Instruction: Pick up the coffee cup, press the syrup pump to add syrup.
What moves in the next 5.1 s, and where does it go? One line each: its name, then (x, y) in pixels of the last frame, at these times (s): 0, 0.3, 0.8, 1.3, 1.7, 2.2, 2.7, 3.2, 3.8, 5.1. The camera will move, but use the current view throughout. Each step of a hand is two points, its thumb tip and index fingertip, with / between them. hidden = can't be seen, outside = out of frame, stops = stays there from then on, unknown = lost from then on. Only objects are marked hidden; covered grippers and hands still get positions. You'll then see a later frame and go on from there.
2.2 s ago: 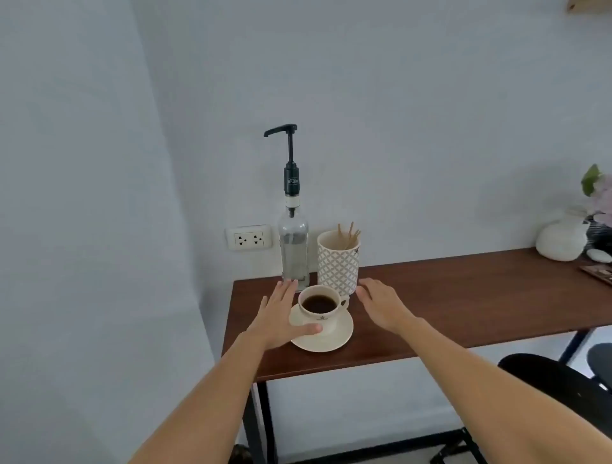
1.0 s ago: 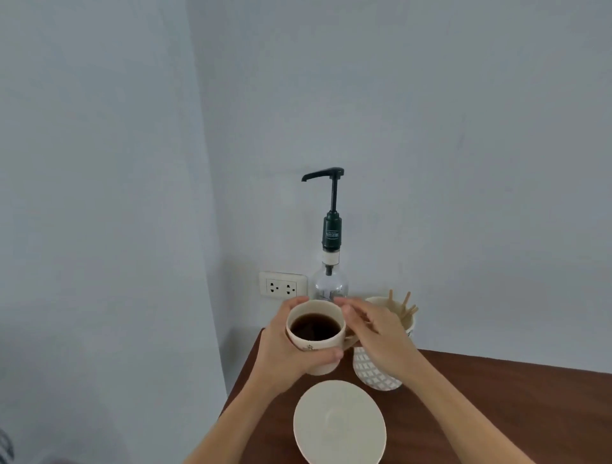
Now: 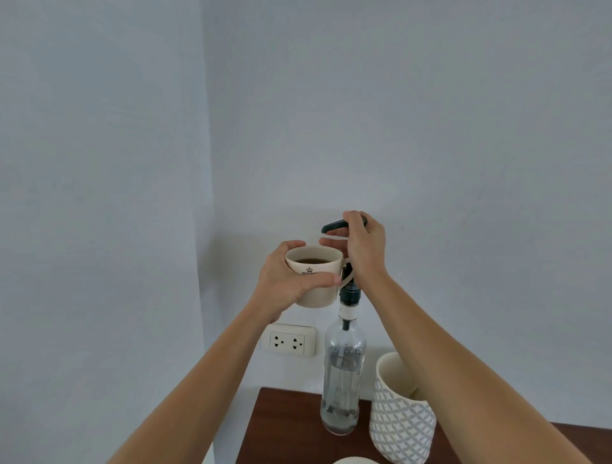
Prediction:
right hand: (345, 219)/(339, 227) (349, 220)/(341, 228) (351, 223)/(341, 230) (352, 215)/(343, 224) (352, 221)/(343, 228) (352, 221)/(343, 228) (353, 221)/(342, 230) (353, 218)/(344, 225) (354, 220)/(343, 228) (367, 219)/(372, 225)

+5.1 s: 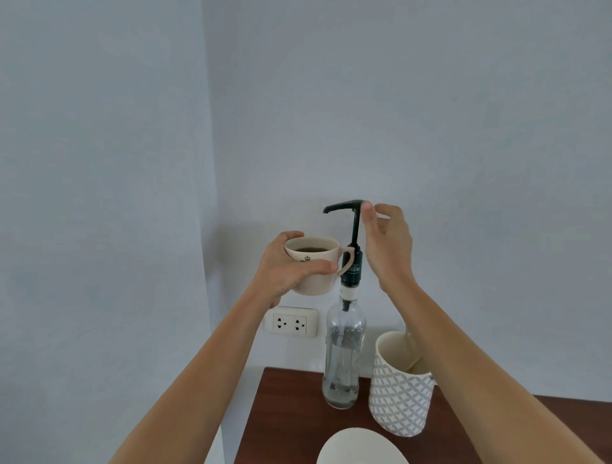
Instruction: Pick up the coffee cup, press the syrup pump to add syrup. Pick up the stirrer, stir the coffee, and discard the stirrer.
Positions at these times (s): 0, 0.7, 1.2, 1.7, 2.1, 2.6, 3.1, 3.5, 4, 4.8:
white coffee cup: (313, 265) (360, 419) (367, 463) stops
wooden stirrer: hidden (425, 359) (425, 359) (425, 359) (417, 353) (430, 339) (381, 447) (377, 449) (391, 428) (387, 451)
left hand: (336, 268)/(308, 236) (390, 462)/(354, 383) outside/(364, 427) outside/(373, 428) outside/(357, 421) outside/(364, 427) stops
right hand: (367, 202)/(371, 209) (406, 399)/(376, 400) (409, 445)/(380, 442) (442, 392)/(432, 393) (427, 339)/(426, 342) (447, 314)/(444, 325) (392, 415)/(383, 434) (386, 414)/(383, 437) (388, 398)/(393, 423) (391, 404)/(392, 432)

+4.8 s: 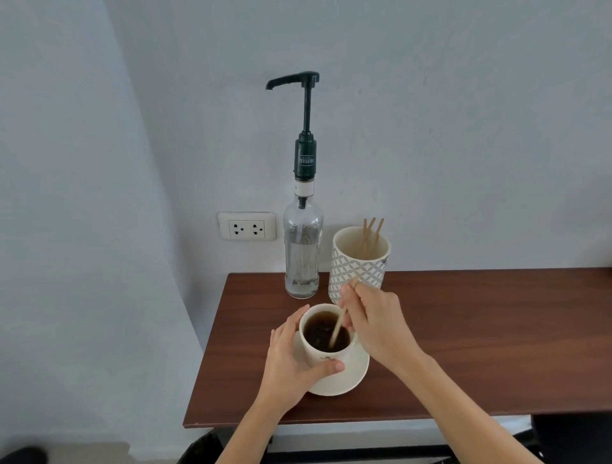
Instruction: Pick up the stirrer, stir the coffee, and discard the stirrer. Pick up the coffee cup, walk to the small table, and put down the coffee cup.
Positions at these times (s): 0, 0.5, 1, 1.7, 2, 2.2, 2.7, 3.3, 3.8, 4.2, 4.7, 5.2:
white coffee cup: (327, 336) (328, 336) (327, 337) (331, 336) (331, 336) (331, 336) (331, 336) (331, 336) (331, 336) (331, 336) (332, 370) (331, 406)
white saucer: (333, 363) (333, 363) (333, 363) (333, 363) (333, 363) (333, 363) (333, 363) (333, 363) (333, 363) (325, 356) (329, 388) (330, 424)
wooden stirrer: (340, 320) (350, 310) (343, 306) (373, 301) (341, 291) (215, 341) (144, 428) hidden hidden hidden hidden hidden
left hand: (351, 365)/(318, 305) (351, 365)/(318, 305) (352, 364)/(317, 304) (311, 330)/(304, 303) (159, 333)/(150, 312) (114, 332)/(83, 322) (131, 302)/(93, 300) (129, 305)/(90, 305) (240, 333)/(235, 307) (300, 355)/(283, 327) (299, 385)/(287, 348) (292, 425)/(279, 379)
right hand: (345, 285)/(345, 307) (352, 280)/(352, 299) (350, 281)/(346, 298) (394, 271)/(380, 293) (376, 271)/(356, 284) (247, 322)/(227, 336) (160, 411)/(157, 433) (130, 416)/(134, 404) (299, 390)/(292, 395) (358, 361)/(369, 337) (355, 407)/(362, 371) (355, 452)/(364, 411)

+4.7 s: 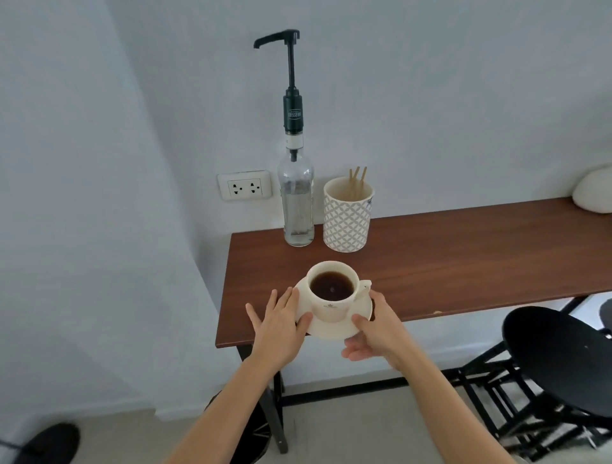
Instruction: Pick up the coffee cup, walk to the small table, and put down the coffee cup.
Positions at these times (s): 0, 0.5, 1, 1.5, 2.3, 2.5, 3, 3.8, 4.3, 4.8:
white coffee cup: (333, 291) (335, 315) (291, 357) outside hidden hidden hidden hidden hidden hidden
white saucer: (332, 308) (335, 331) (296, 374) outside hidden hidden hidden hidden hidden hidden
left hand: (307, 306)/(294, 282) (305, 332)/(290, 303) (269, 402)/(252, 376) outside unknown
right hand: (354, 317)/(357, 291) (357, 347)/(361, 318) (331, 377)/(321, 338) outside unknown

